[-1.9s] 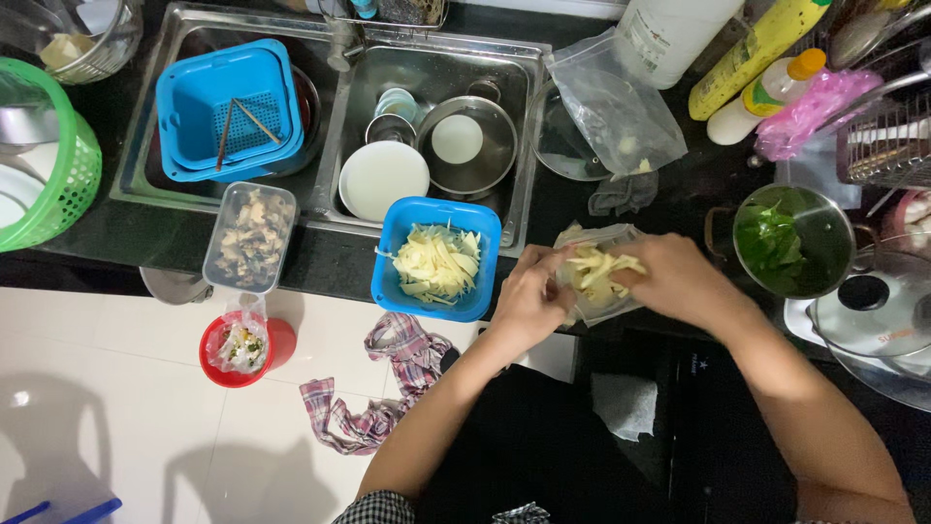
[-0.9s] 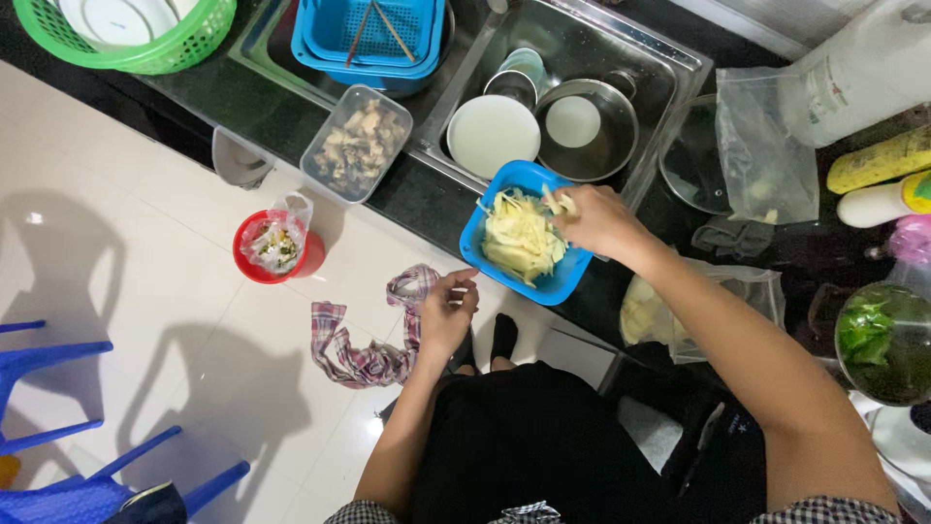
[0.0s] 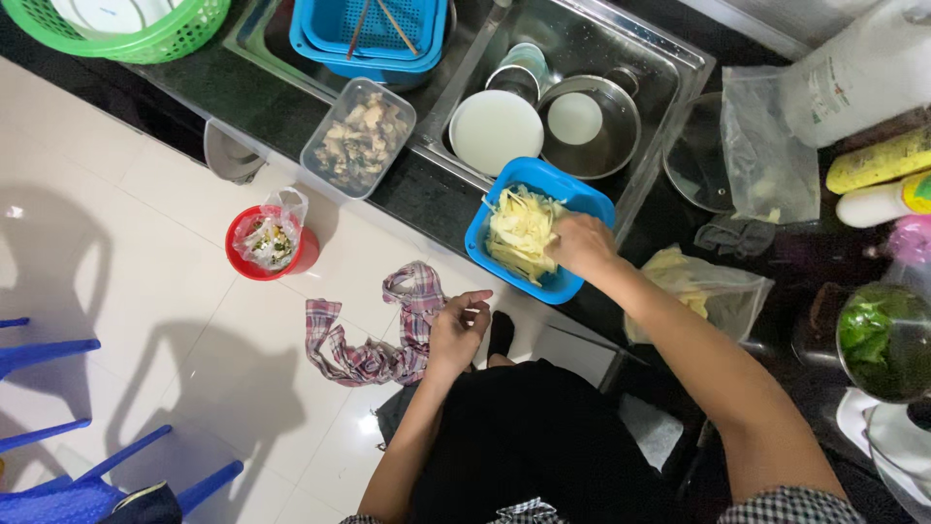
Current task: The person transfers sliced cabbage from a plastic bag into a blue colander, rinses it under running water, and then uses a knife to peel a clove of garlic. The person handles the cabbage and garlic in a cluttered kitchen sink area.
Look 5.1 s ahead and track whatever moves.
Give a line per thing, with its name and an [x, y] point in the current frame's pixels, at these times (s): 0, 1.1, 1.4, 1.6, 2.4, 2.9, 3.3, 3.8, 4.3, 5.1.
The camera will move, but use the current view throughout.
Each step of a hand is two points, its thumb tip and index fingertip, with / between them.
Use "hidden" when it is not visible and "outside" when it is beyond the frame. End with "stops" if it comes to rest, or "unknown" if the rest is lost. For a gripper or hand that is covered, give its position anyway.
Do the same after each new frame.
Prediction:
clear zip bag of sliced cabbage: [698, 298] [698, 298] [698, 298] [698, 298] [698, 298] [698, 298] [698, 298] [698, 298] [737, 315] [776, 322]
handful of sliced cabbage: [527, 230] [531, 225] [528, 231] [529, 233] [528, 233] [537, 234] [543, 247] stops
left hand: [486, 310]/[489, 292] [489, 316]/[492, 299] [482, 315]/[487, 300] [487, 316]/[492, 300] [499, 318]/[503, 302] [501, 317]/[504, 301] [517, 303]/[508, 283] [538, 304]/[535, 308] [712, 351]/[683, 297] [747, 350]/[749, 337]
right hand: [550, 248]/[554, 235] [522, 269]/[521, 258] [538, 249]/[536, 236] [546, 246]/[554, 229] [538, 237]/[548, 203] [568, 229]/[562, 209] [579, 229]/[569, 224] [754, 266]/[752, 268] [788, 325]/[798, 305] [827, 346]/[846, 300]

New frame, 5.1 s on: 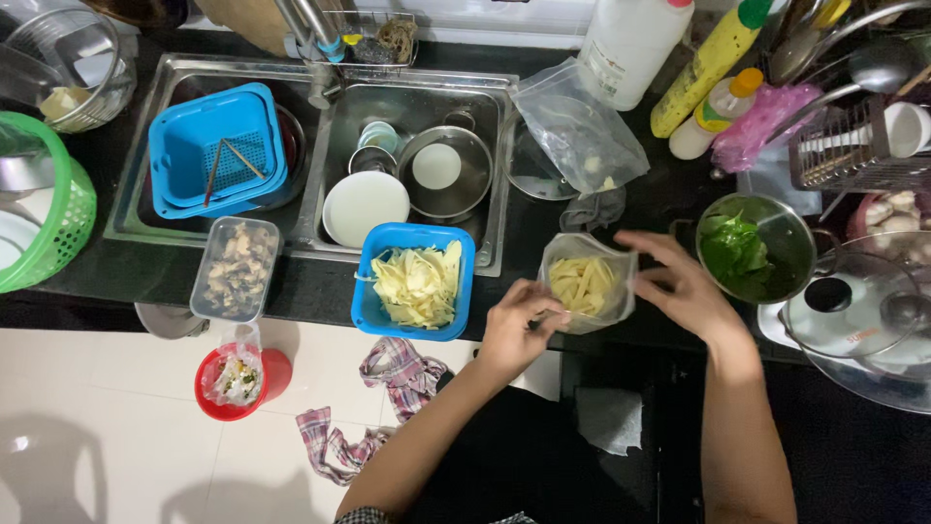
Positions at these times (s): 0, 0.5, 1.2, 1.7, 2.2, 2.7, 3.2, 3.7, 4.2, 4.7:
blue colander with sliced cabbage: [415, 281] [415, 281] [415, 281] [415, 281] [415, 281] [415, 281] [415, 281] [415, 281] [407, 273] [359, 182]
clear zip bag of sliced cabbage: [586, 282] [569, 294] [552, 297] [557, 300] [555, 298] [554, 302] [412, 279] [98, 261] [69, 251] [69, 251]
handful of sliced cabbage: [417, 284] [417, 284] [417, 284] [417, 284] [417, 284] [417, 284] [417, 284] [417, 284] [407, 277] [360, 189]
left hand: [568, 316]/[563, 304] [521, 285]/[519, 254] [530, 287]/[530, 261] [527, 282]/[543, 272] [527, 305]/[537, 275] [533, 306]/[526, 251] [356, 308]/[358, 268] [46, 272]/[46, 262] [70, 275]/outside [329, 223]/[328, 194]
right hand: [634, 287]/[627, 244] [641, 267]/[644, 263] [569, 279]/[559, 265] [562, 275]/[562, 267] [575, 286]/[557, 269] [592, 290]/[580, 276] [529, 229]/[535, 218] [436, 255]/[450, 234] [439, 275]/[449, 276] [364, 124]/[371, 93]

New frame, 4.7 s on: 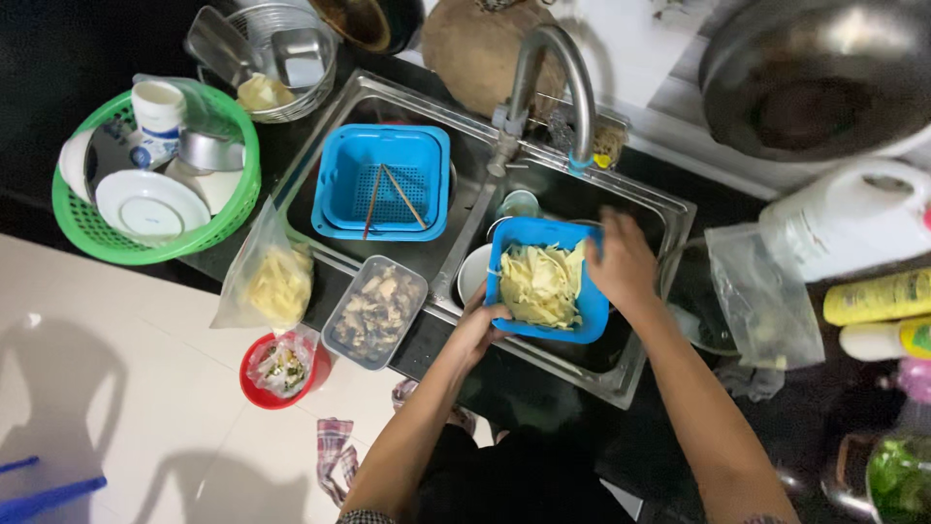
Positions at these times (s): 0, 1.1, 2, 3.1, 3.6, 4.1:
blue colander with sliced cabbage: [547, 279] [573, 251] [565, 239] [564, 238] [557, 241] [563, 248]
handful of sliced cabbage: [541, 284] [562, 257] [549, 247] stops
left hand: [508, 313]/[505, 276] [534, 272]/[538, 247] [524, 263]/[524, 236] [523, 263]/[526, 239] [518, 265]/[522, 241] [521, 269]/[525, 248]
right hand: [591, 239]/[607, 211] [537, 253]/[542, 221] [547, 240]/[546, 221] [542, 253]/[525, 219] [545, 252]/[546, 230] [548, 273]/[533, 239]

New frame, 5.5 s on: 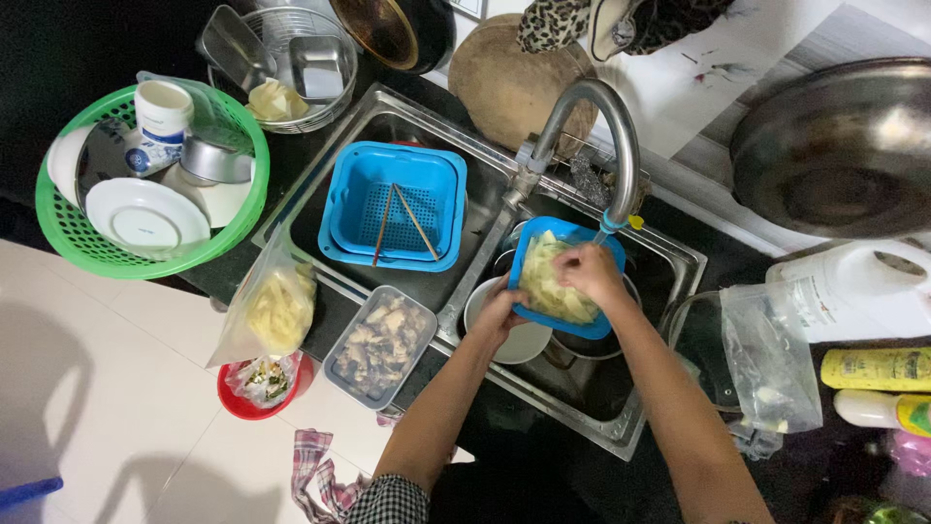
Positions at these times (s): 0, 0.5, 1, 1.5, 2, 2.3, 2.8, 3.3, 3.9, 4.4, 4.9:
blue colander with sliced cabbage: [564, 277] [550, 303] [543, 334] [547, 383] [553, 396] [557, 400] [556, 390] [591, 381] [604, 340] [550, 331] [553, 335]
solid blue plastic basin: hidden hidden hidden hidden hidden hidden hidden [642, 390] [673, 382] [698, 384] [717, 388]
handful of sliced cabbage: [554, 279] [549, 301] [543, 333] [546, 382] [550, 394] [553, 398] [552, 388] [588, 380] [603, 339] [549, 332] [553, 336]
left hand: [524, 302]/[523, 271] [513, 320]/[512, 291] [496, 356]/[503, 331] [496, 410]/[507, 373] [500, 415]/[496, 366] [505, 414]/[503, 358] [507, 410]/[513, 357] [545, 383]/[561, 338] [543, 356]/[552, 307] [502, 357]/[502, 312] [505, 359]/[509, 314]
right hand: [561, 270]/[552, 258] [528, 221]/[524, 218] [599, 294]/[600, 282] [601, 375]/[614, 366] [619, 384]/[613, 387] [631, 397]/[619, 393] [606, 399]/[584, 393] [630, 398]/[619, 387] [676, 409]/[687, 386] [729, 422]/[763, 394] [726, 434]/[781, 395]

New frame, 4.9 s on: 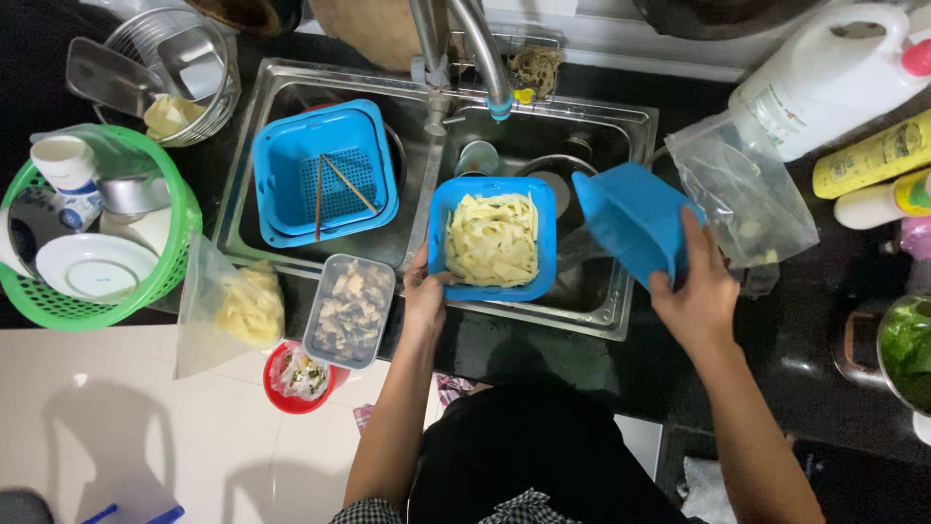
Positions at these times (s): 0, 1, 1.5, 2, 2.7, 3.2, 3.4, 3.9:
blue colander with sliced cabbage: [492, 239] [506, 224] [490, 221] [495, 208] [498, 192] [479, 190] [484, 200] [484, 189]
solid blue plastic basin: [637, 226] [564, 249] hidden hidden hidden hidden hidden hidden
handful of sliced cabbage: [492, 240] [504, 225] [487, 222] [494, 208] [496, 197] [476, 194] [479, 205] [477, 193]
left hand: [453, 277]/[443, 234] [457, 251]/[438, 218] [463, 253]/[451, 225] [471, 238]/[458, 209] [472, 227]/[463, 197] [454, 231]/[444, 201] [454, 237]/[450, 208] [461, 231]/[452, 203]
right hand: [662, 268]/[692, 207] [570, 219]/[558, 221] [473, 155]/[475, 153] [428, 152]/[435, 138] [487, 165]/[474, 167] [485, 165]/[479, 159] [487, 174]/[479, 175] [488, 179]/[480, 181]

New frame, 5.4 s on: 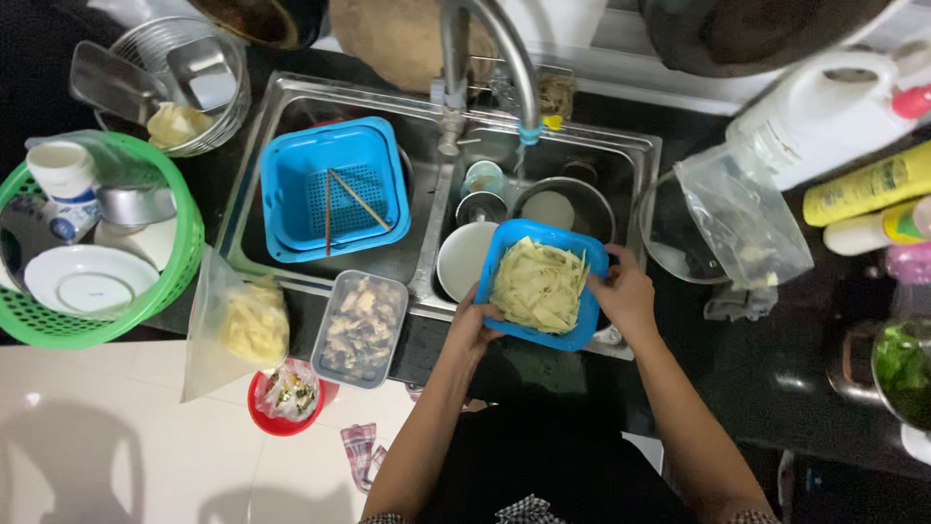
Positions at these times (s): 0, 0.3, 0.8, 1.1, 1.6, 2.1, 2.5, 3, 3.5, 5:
blue colander with sliced cabbage: [541, 284] [551, 304] [553, 310] [555, 314] [558, 308] [577, 271] [522, 264] [537, 276] [665, 321] [796, 384]
solid blue plastic basin: hidden hidden hidden hidden hidden [624, 295] [647, 272] [663, 263] [723, 375] hidden
handful of sliced cabbage: [538, 285] [547, 303] [553, 309] [553, 314] [558, 309] [575, 271] [523, 265] [538, 278] [665, 323] [789, 386]
left hand: [498, 315]/[498, 277] [505, 333]/[507, 294] [504, 326]/[493, 308] [505, 325]/[505, 286] [512, 315]/[502, 297] [522, 271]/[515, 263] [476, 277]/[464, 275] [490, 289]/[479, 287] [608, 307]/[602, 300] [816, 394]/[814, 363]
right hand: [588, 276]/[610, 250] [598, 291]/[608, 281] [607, 290]/[609, 285] [622, 295]/[612, 283] [612, 300]/[593, 290] [636, 301]/[630, 278] [682, 286]/[700, 240] [650, 315]/[662, 258] [759, 359]/[740, 359] unknown

